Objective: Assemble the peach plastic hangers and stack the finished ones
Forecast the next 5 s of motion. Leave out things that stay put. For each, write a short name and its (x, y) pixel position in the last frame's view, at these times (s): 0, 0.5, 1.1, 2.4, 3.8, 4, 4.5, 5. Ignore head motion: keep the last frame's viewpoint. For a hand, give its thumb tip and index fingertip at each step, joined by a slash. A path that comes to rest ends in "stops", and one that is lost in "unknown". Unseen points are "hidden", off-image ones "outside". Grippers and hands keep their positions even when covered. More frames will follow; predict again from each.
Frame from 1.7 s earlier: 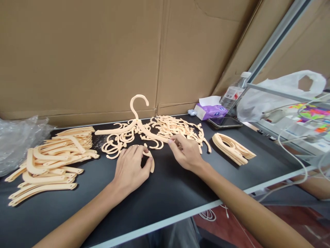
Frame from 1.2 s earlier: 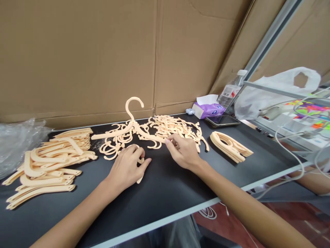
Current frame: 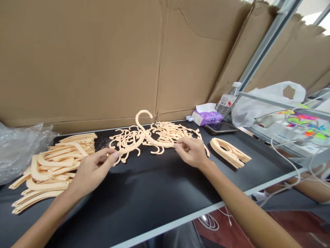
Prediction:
peach folding hanger with hook: (144, 135) (139, 133) (145, 135) (151, 142) (151, 144) stops
small peach hanger end piece: (116, 160) (114, 162) (112, 170) (123, 169) stops
left hand: (118, 155)/(117, 155) (118, 154)/(116, 158) (122, 157)/(123, 159) (124, 168)/(126, 170) (128, 169)/(128, 171) (129, 168)/(129, 171) (128, 168)/(126, 172) (127, 168)/(125, 173)
right hand: (175, 145)/(178, 148) (178, 140)/(180, 140) (126, 156)/(127, 149) (139, 154)/(139, 156) (140, 154)/(141, 154) (139, 154)/(141, 153) (140, 155)/(141, 155) (140, 156)/(140, 157)

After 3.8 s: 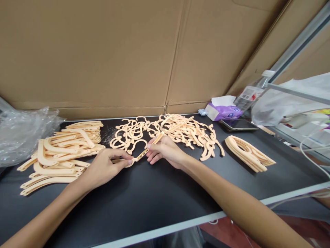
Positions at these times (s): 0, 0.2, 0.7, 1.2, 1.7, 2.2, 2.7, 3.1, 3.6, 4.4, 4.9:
peach folding hanger with hook: (160, 136) (160, 136) (160, 137) (159, 138) (161, 138) (160, 138) (162, 136) (166, 133) (161, 131) (146, 118) (117, 134)
small peach hanger end piece: (129, 163) (129, 164) (128, 162) (128, 163) (130, 164) (131, 165) hidden hidden hidden (75, 151) (49, 159)
left hand: (133, 161)/(134, 163) (134, 161)/(134, 163) (134, 161)/(132, 164) (133, 161)/(130, 165) (130, 161)/(130, 166) (134, 161)/(132, 167) (132, 158)/(132, 162) (130, 154)/(130, 151) (128, 153)/(131, 148) (125, 155)/(132, 147) (130, 144)/(130, 132)
right hand: (147, 147)/(148, 146) (146, 147)/(148, 146) (147, 148)/(148, 148) (147, 148)/(147, 150) (148, 147)/(148, 150) (148, 148)/(148, 150) (150, 145)/(148, 149) (151, 142)/(150, 144) (144, 139)/(146, 143) (169, 122)/(167, 125) (150, 131)/(145, 135)

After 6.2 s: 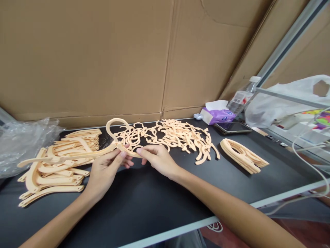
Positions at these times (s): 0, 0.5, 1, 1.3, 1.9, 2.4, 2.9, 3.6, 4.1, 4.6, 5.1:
peach folding hanger with hook: (117, 144) (131, 133) (130, 136) (135, 131) (132, 138) (146, 162) (147, 168) (142, 190) (138, 187) (136, 176) (142, 170)
small peach hanger end piece: (35, 161) (68, 142) (51, 142) (66, 142) hidden hidden hidden hidden hidden hidden hidden
left hand: (127, 153)/(131, 152) (112, 141)/(111, 141) (109, 142)/(105, 137) (104, 142)/(92, 137) (126, 158)/(126, 151) (131, 176)/(132, 179) (128, 183)/(133, 184) (130, 178)/(141, 180) (141, 202)/(142, 178) (121, 184)/(138, 174) (131, 171)/(139, 174)
right hand: (137, 150)/(138, 159) (150, 140)/(157, 150) (150, 141)/(161, 150) (154, 137)/(167, 145) (155, 138)/(165, 147) (163, 163)/(171, 169) (165, 183)/(164, 178) (160, 187)/(149, 188) (148, 198)/(138, 169) (144, 161)/(146, 164) (154, 153)/(151, 157)

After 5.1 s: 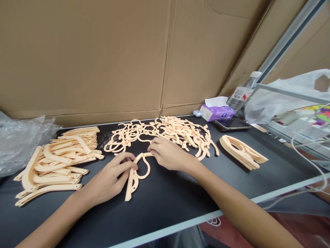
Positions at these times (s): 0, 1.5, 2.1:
peach folding hanger with hook: (140, 167) (152, 181) (152, 181)
left hand: (130, 169)/(138, 172) (133, 177)/(138, 170) (129, 203)/(134, 177)
right hand: (153, 150)/(149, 155) (172, 182)/(162, 168) (170, 184)/(162, 167)

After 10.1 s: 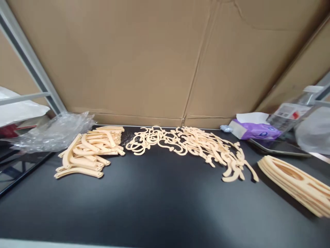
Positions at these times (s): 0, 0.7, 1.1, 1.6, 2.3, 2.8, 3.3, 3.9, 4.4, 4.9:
peach curved hanger arm: (80, 172) (80, 172) (92, 175) (155, 174) (151, 169) (154, 176) (156, 176) stops
peach hanger hook: hidden hidden hidden (178, 157) (180, 164) (183, 172) (188, 166) (191, 169) (190, 170) (185, 164)

